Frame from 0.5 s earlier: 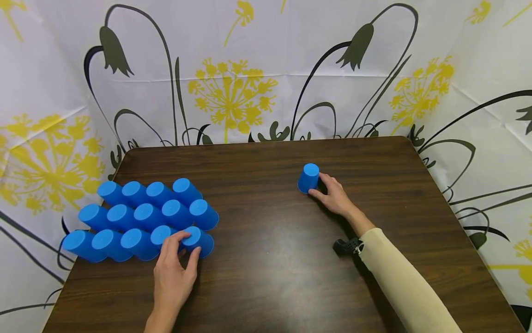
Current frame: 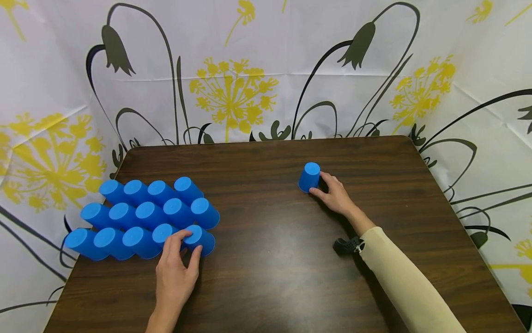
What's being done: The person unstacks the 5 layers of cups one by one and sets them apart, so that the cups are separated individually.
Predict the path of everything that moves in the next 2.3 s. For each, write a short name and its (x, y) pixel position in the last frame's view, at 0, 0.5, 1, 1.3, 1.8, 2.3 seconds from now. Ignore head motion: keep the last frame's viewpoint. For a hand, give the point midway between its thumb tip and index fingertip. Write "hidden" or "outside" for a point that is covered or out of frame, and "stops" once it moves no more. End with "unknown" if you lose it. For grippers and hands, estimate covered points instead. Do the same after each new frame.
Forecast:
blue plastic cup: (309, 177) (294, 176) (246, 184) (226, 185) (209, 187) (210, 187)
right hand: (303, 180) (287, 179) (242, 186) (222, 186) (206, 190) (208, 190)

